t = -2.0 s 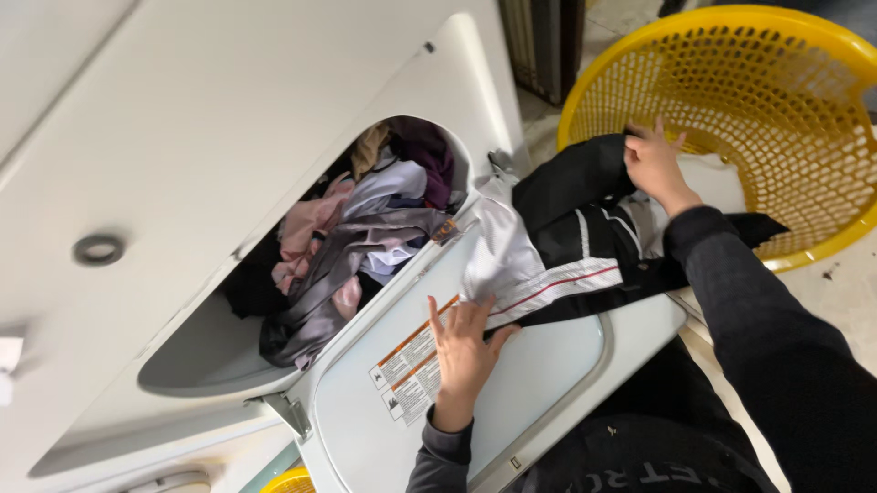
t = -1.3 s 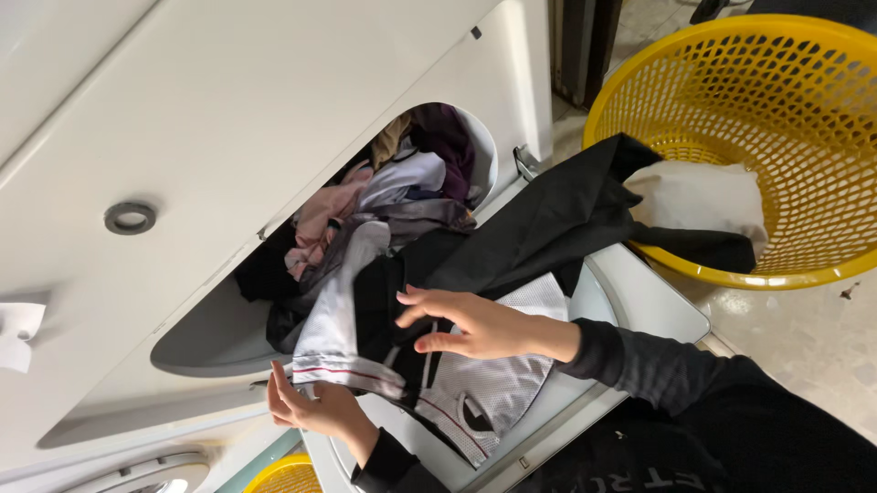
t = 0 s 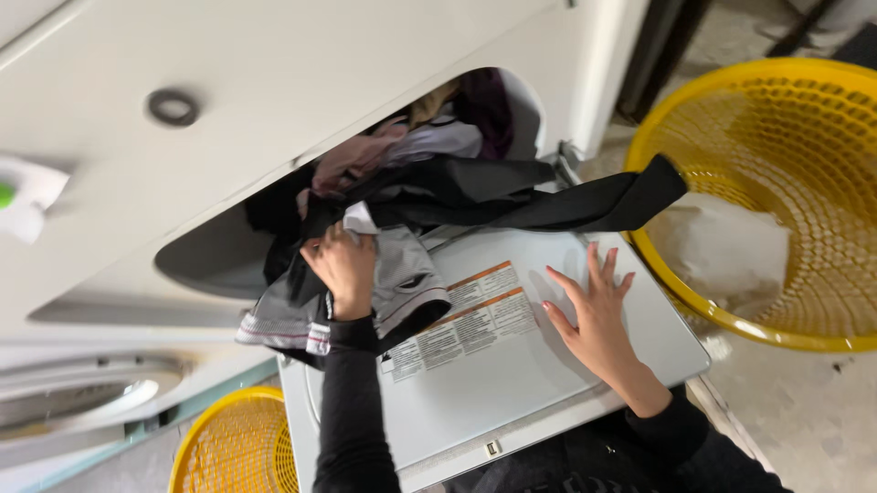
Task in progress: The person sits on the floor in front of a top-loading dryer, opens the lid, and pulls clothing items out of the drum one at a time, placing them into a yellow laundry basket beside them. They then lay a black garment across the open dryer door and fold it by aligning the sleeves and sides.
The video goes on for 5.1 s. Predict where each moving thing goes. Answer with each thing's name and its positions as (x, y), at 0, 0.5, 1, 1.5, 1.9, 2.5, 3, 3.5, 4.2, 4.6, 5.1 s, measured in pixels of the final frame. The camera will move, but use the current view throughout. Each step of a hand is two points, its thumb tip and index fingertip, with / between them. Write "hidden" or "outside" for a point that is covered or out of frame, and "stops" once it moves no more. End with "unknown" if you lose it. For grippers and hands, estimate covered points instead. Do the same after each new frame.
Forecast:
black trousers with white lining: (397, 226) (367, 246) (371, 233) (376, 231) (373, 225) (390, 235) (421, 263) (425, 258) (416, 258) (441, 266) (470, 261)
left hand: (367, 232)/(349, 227) (299, 243)/(291, 244) (420, 292)/(421, 270) (364, 269)/(352, 256) (397, 273)/(396, 241) (391, 244)/(343, 229) (485, 234)/(481, 194) (380, 201)/(364, 180) (485, 312)/(483, 287) (509, 311)/(515, 299) (446, 219)/(436, 200)
right hand: (544, 308)/(546, 272) (504, 261)/(504, 211) (487, 202)/(493, 188) (457, 278)/(441, 252) (477, 261)/(456, 235) (493, 260)/(479, 240) (550, 336)/(555, 327) (548, 306)/(535, 271) (566, 239)/(566, 253) (581, 280)/(573, 261) (577, 225)/(609, 187)

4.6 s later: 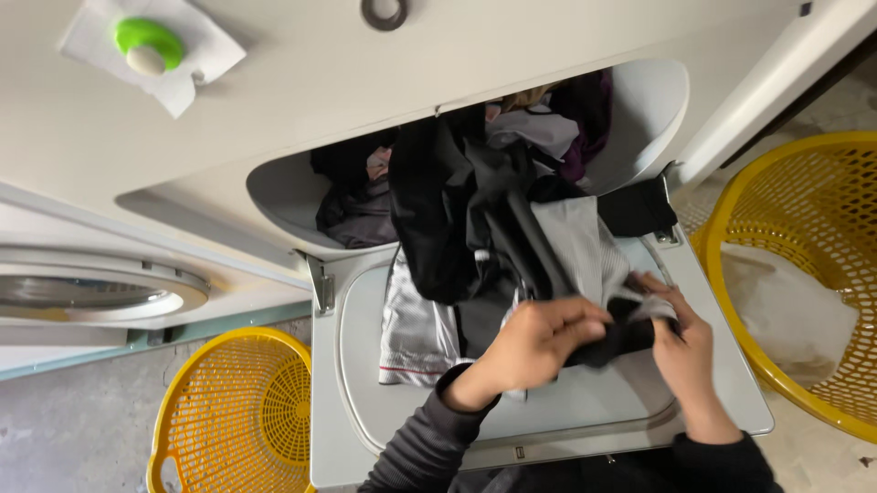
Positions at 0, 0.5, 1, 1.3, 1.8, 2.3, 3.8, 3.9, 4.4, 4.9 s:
black trousers with white lining: (514, 260) (547, 262) (531, 263) (534, 268) (533, 256) (550, 255) (530, 249) stops
left hand: (594, 324)/(600, 314) (539, 215)/(537, 192) (452, 293)/(480, 241) (489, 290)/(486, 271) (499, 222)/(499, 202) (500, 248)/(497, 251) (540, 293)/(524, 296) (539, 295)/(523, 299) (537, 265)/(537, 249) (546, 266)/(542, 228)
right hand: (649, 310)/(645, 290) (669, 256)/(713, 225) (631, 266)/(624, 253) (667, 264)/(645, 241) (567, 280)/(573, 258) (665, 268)/(668, 282) (574, 207)/(581, 199) (582, 170)/(588, 161) (566, 267)/(575, 250) (591, 269)/(597, 273)

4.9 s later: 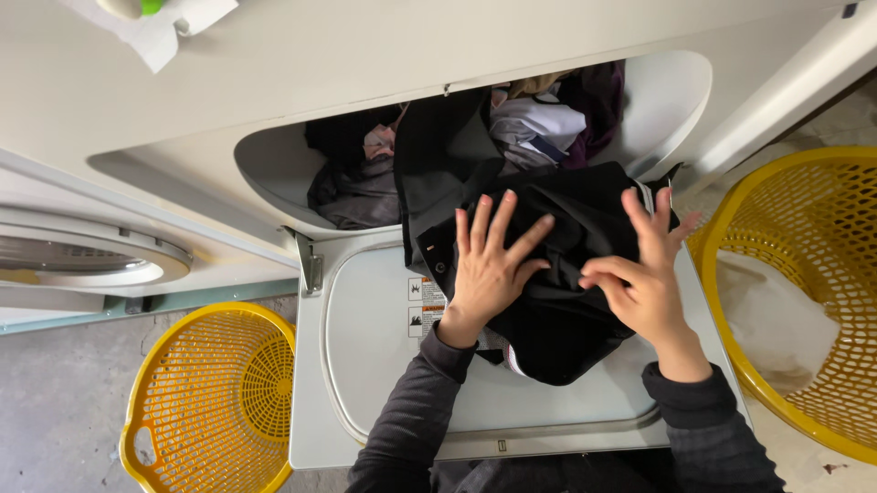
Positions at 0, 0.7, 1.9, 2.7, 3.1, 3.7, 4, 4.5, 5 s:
left hand: (545, 261)/(545, 222) (553, 249)/(549, 222) (525, 231)/(503, 225) (513, 215)/(506, 221) (528, 200)/(520, 203) (575, 272)/(565, 245) (536, 273)/(555, 254) (557, 274)/(537, 262) (582, 299)/(581, 303)
right hand: (592, 268)/(597, 272) (608, 281)/(633, 258) (581, 295)/(603, 251) (623, 281)/(635, 272) (627, 270)/(655, 248) (591, 271)/(608, 236) (602, 238)/(612, 237) (664, 223)/(615, 214) (611, 247)/(629, 253)

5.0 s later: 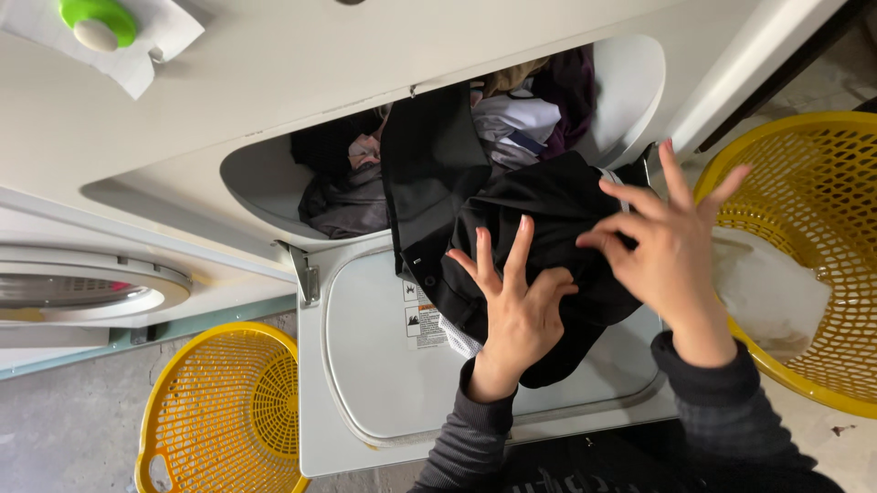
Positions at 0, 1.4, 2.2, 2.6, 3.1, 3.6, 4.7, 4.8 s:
left hand: (566, 282)/(564, 285) (530, 264)/(531, 270) (495, 245)/(504, 254) (477, 244)/(485, 251) (560, 272)/(564, 268) (544, 268)/(538, 265) (532, 268)/(528, 273) (505, 256)/(507, 258)
right hand: (589, 229)/(606, 233) (600, 253)/(603, 217) (575, 249)/(551, 248) (620, 220)/(622, 231) (617, 236)/(627, 230) (609, 235)/(582, 211) (599, 261)/(594, 271) (633, 249)/(631, 256)

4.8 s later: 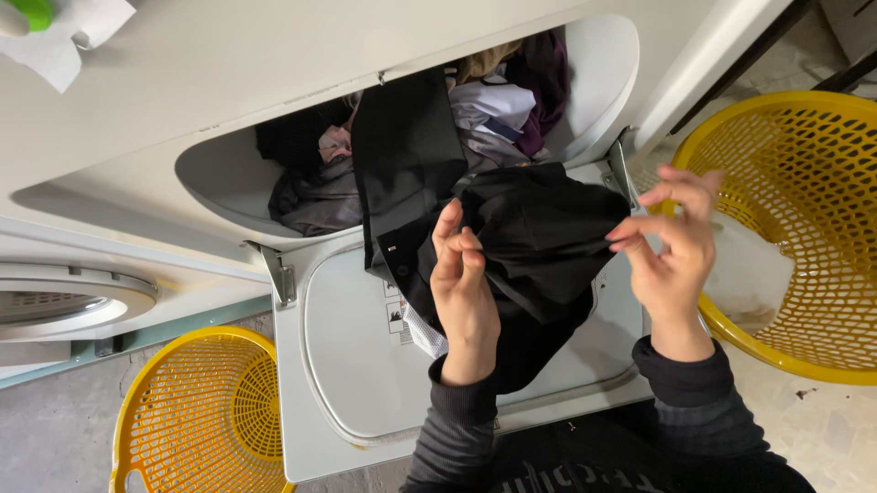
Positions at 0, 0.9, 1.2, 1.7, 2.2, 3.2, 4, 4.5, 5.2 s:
black trousers with white lining: (493, 240) (487, 234) (497, 234) (497, 234) (498, 231) (489, 238) (509, 211) (476, 189) (461, 207)
left hand: (484, 246)/(486, 248) (548, 261)/(593, 248) (563, 279)/(550, 275) (552, 250)/(570, 234) (566, 275)/(557, 273) (564, 256)/(570, 256) (501, 187)/(489, 166) (441, 153)/(441, 138) (573, 251)/(571, 237)
right hand: (611, 233)/(608, 240) (603, 234)/(608, 227) (681, 173)/(668, 169) (648, 222)/(648, 218) (589, 276)/(607, 267) (599, 267)/(625, 260) outside (676, 237)/(667, 231) (637, 237)/(627, 232)

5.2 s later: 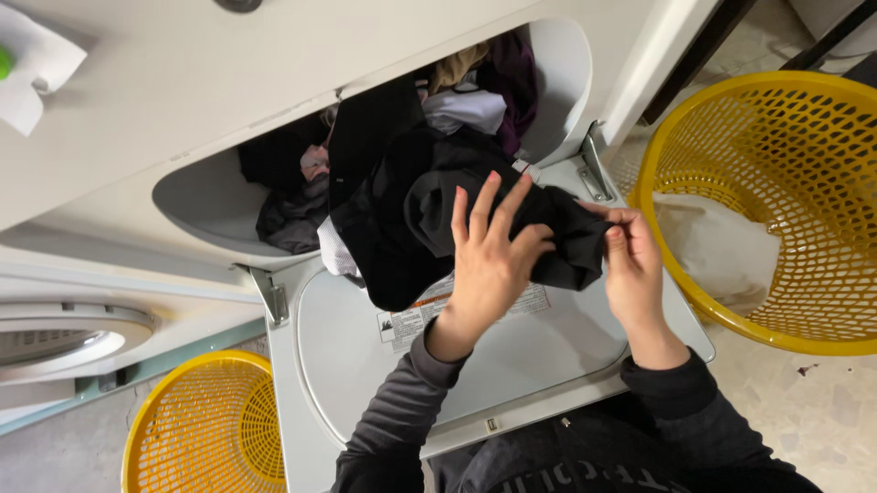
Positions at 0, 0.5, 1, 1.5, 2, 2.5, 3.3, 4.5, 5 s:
left hand: (549, 245)/(545, 231) (555, 256)/(534, 245) (550, 259)/(547, 266) (503, 247)/(514, 256) (554, 260)/(536, 257) (566, 252)/(554, 257) (539, 263)/(531, 255) (573, 256)/(573, 248) (519, 240)/(519, 238)
right hand: (612, 225)/(603, 222) (609, 236)/(594, 235) (632, 256)/(631, 238) (608, 257)/(598, 264) (624, 228)/(612, 226) (594, 269)/(600, 264) (678, 250)/(669, 252) (604, 250)/(611, 234) (701, 240)/(709, 244)

